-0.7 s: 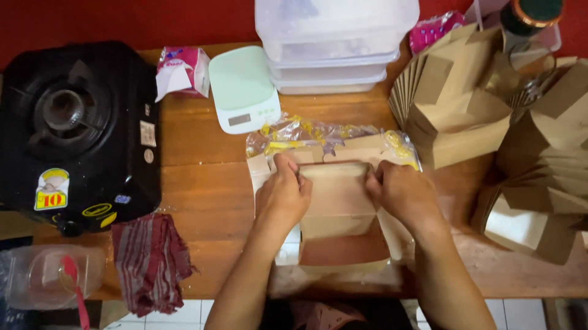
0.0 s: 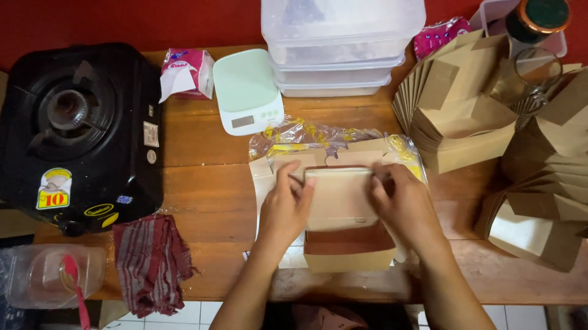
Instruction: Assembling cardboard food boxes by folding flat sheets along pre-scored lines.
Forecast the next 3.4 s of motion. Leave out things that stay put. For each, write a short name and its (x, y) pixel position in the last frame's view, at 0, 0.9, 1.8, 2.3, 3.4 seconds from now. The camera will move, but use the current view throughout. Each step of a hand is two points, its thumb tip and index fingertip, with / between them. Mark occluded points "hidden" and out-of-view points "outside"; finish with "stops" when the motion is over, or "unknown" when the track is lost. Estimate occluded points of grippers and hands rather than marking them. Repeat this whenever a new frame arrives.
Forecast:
left hand: (313, 183)/(298, 167) (311, 211)/(310, 180) (317, 206)/(311, 180) (324, 201)/(321, 166) (327, 247)/(324, 227)
right hand: (373, 182)/(378, 177) (375, 195)/(367, 177) (363, 196)/(362, 182) (353, 185)/(347, 167) (396, 239)/(396, 237)

